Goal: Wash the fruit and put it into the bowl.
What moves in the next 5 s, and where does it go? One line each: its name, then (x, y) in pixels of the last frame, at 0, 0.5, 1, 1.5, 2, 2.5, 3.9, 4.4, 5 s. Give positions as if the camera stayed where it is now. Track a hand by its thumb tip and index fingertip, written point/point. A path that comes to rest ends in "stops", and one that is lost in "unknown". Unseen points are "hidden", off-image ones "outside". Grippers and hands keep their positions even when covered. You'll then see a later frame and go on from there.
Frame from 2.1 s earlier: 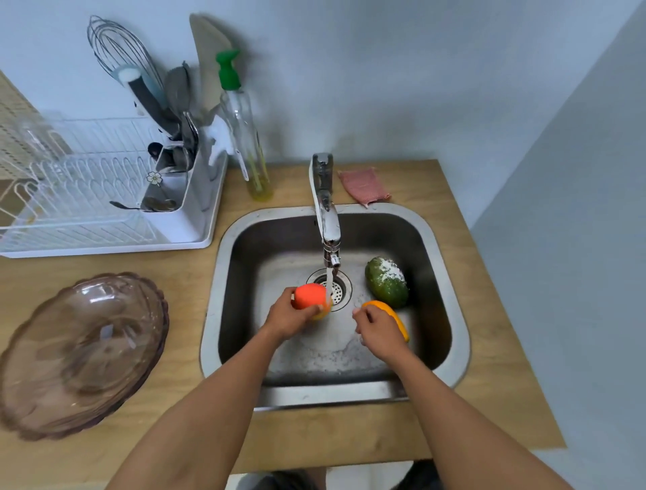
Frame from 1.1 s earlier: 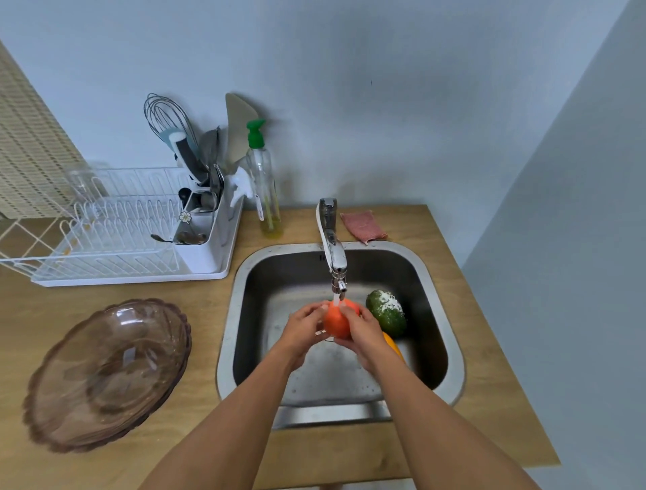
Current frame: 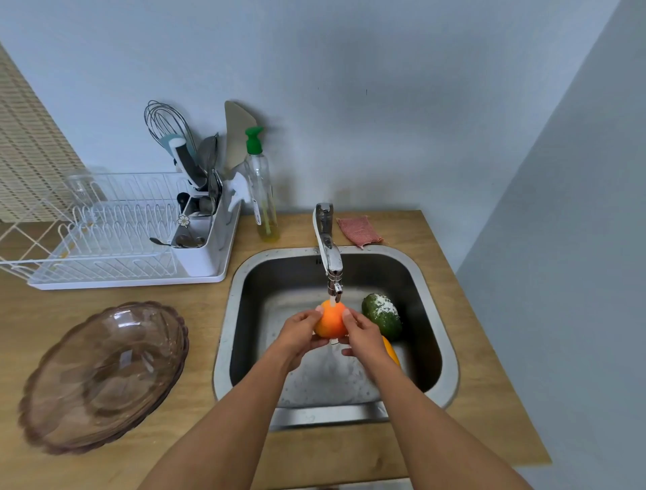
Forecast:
red-orange mango: (331, 319) (334, 318) (333, 318) (332, 317) (322, 322) (333, 314) (293, 321) (288, 318) (277, 322)
left hand: (322, 309)/(322, 314) (323, 306)/(322, 304) (315, 306)/(320, 309) (312, 303)/(319, 305) (323, 310)/(315, 305) (322, 302)/(324, 311) (284, 330)/(277, 316) (284, 322)/(270, 313) (269, 328)/(255, 313)
right hand: (344, 312)/(344, 309) (354, 313)/(338, 330) (352, 312)/(340, 322) (350, 311)/(339, 320) (333, 316)/(331, 315) (346, 309)/(340, 312) (302, 327)/(303, 306) (298, 320)/(304, 312) (290, 325)/(295, 317)

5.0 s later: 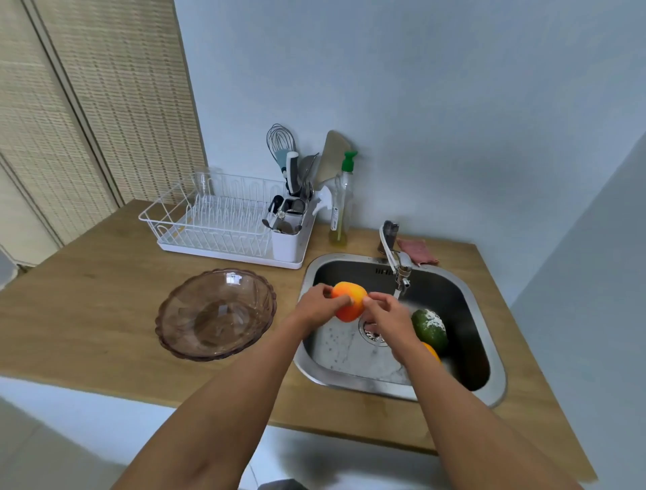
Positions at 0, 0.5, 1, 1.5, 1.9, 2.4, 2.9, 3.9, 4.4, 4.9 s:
red-orange mango: (349, 301) (244, 288) (228, 315) (223, 319) stops
long yellow mango: (430, 352) (430, 352) (430, 352) (430, 352) (430, 352) (421, 351) (401, 338) (386, 316) stops
left hand: (349, 299)/(334, 289) (247, 287)/(235, 283) (233, 311)/(211, 304) (326, 306)/(319, 312) (380, 345)/(376, 350) (378, 353)/(377, 357) (371, 339)/(367, 346) (375, 301)/(376, 304) (391, 304)/(377, 304) (387, 302)/(380, 305)
right hand: (366, 299)/(368, 297) (286, 288)/(283, 286) (273, 304)/(266, 302) (357, 310)/(351, 321) (428, 350)/(427, 354) (413, 360)/(437, 348) (392, 343)/(409, 341) (395, 310)/(396, 305) (405, 313)/(397, 317) (401, 308)/(391, 315)

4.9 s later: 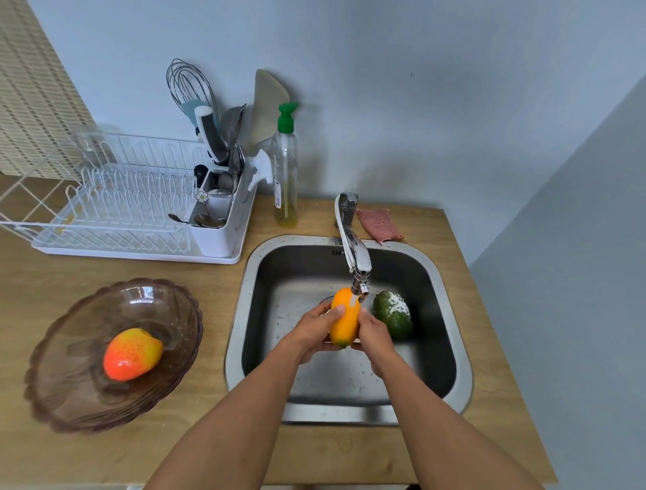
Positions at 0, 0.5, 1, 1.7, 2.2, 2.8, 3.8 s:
long yellow mango: (345, 316) (347, 320) (343, 320) (343, 325) (341, 315) (356, 312) (316, 310)
left hand: (343, 305)/(337, 303) (337, 313)/(337, 316) (339, 309)/(330, 310) (347, 321)/(329, 309) (334, 315)/(323, 316) (349, 317)/(341, 303) (303, 301)/(299, 289)
right hand: (361, 308)/(350, 313) (365, 306)/(355, 311) (347, 312)/(355, 305) (352, 301)/(353, 303) (363, 307)/(364, 298) (373, 307)/(380, 306) (330, 310)/(335, 309)

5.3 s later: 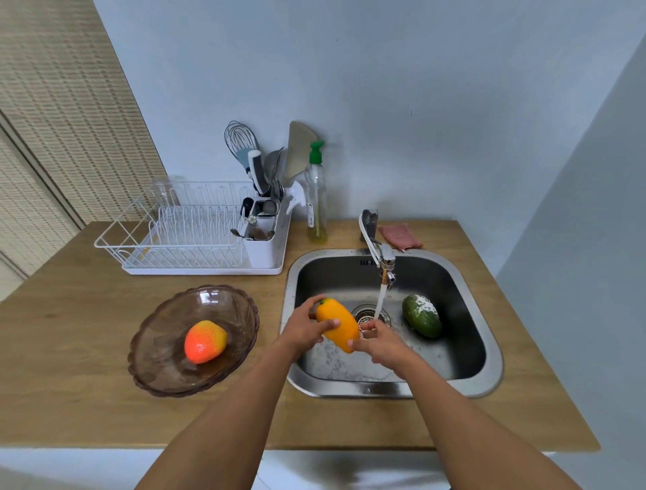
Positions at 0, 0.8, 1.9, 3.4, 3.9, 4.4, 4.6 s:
long yellow mango: (337, 323) (246, 285) (191, 326) (181, 334) stops
green mango: (422, 316) (422, 316) (422, 316) (420, 315) (417, 318) (397, 330) (378, 329)
left hand: (340, 323)/(326, 297) (231, 280)/(219, 281) (165, 325)/(153, 329) (381, 328)/(378, 336) (374, 331)/(372, 339) (364, 316)/(363, 324) (360, 305)/(364, 316)
right hand: (347, 342)/(359, 328) (271, 292)/(276, 285) (200, 342)/(210, 322) (415, 323)/(442, 312) (404, 320)/(435, 317) (386, 329)/(410, 325) (370, 334)/(389, 323)

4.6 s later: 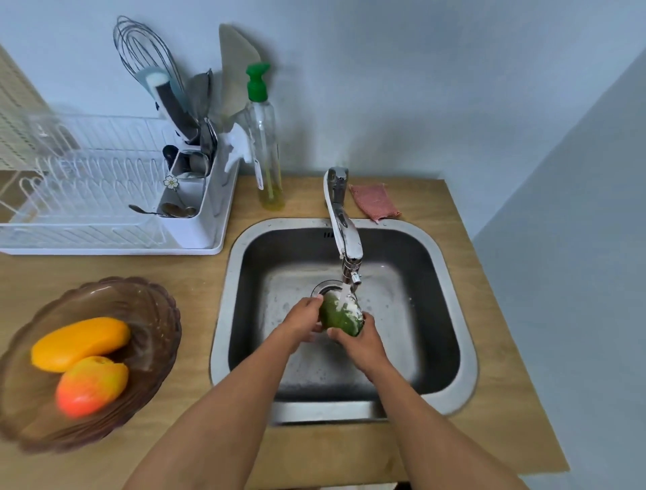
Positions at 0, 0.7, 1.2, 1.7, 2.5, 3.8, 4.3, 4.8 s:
green mango: (341, 312) (342, 323) (333, 324) (340, 320) (345, 316) (351, 315) (325, 317) (284, 303)
left hand: (319, 295)/(324, 305) (328, 304)/(334, 306) (320, 303)/(326, 305) (321, 298)/(333, 298) (333, 288)/(342, 292) (340, 288)/(339, 300) (331, 294)/(311, 291) (298, 291)/(270, 273)
right hand: (329, 332)/(353, 314) (344, 314)/(354, 315) (340, 304)/(344, 313) (360, 299)/(351, 307) (370, 299)/(348, 308) (367, 302)/(356, 319) (342, 311)/(331, 326) (306, 296)/(287, 307)

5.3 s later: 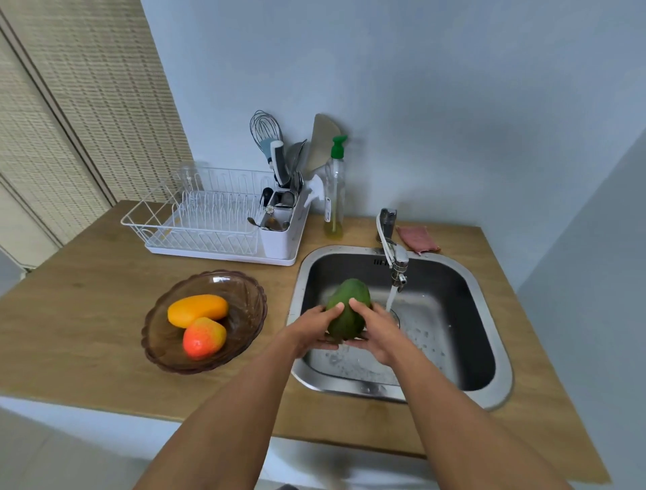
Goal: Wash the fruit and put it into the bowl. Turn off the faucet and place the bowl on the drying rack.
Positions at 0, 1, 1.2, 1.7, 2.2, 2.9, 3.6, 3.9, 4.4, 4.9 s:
red-orange mango: (204, 338) (204, 338) (212, 337) (206, 336) (202, 336) (186, 339) stops
green mango: (348, 308) (281, 275) (249, 286) (236, 305) (233, 312) (248, 309) (235, 315) stops
left hand: (346, 305)/(342, 315) (231, 300)/(227, 290) (217, 335)/(216, 315) (209, 336)/(207, 312) (211, 338)/(203, 317) (238, 291)/(232, 292) (363, 303)/(361, 307) (374, 269)/(373, 269) (373, 231)/(374, 233) (378, 233)/(378, 238)
right hand: (347, 302)/(349, 301) (266, 267)/(285, 266) (229, 280)/(251, 284) (219, 294)/(249, 293) (225, 304)/(252, 292) (279, 289)/(283, 312) (402, 309)/(410, 329) (429, 259)/(425, 276) (394, 209)/(389, 212) (391, 215)/(394, 232)

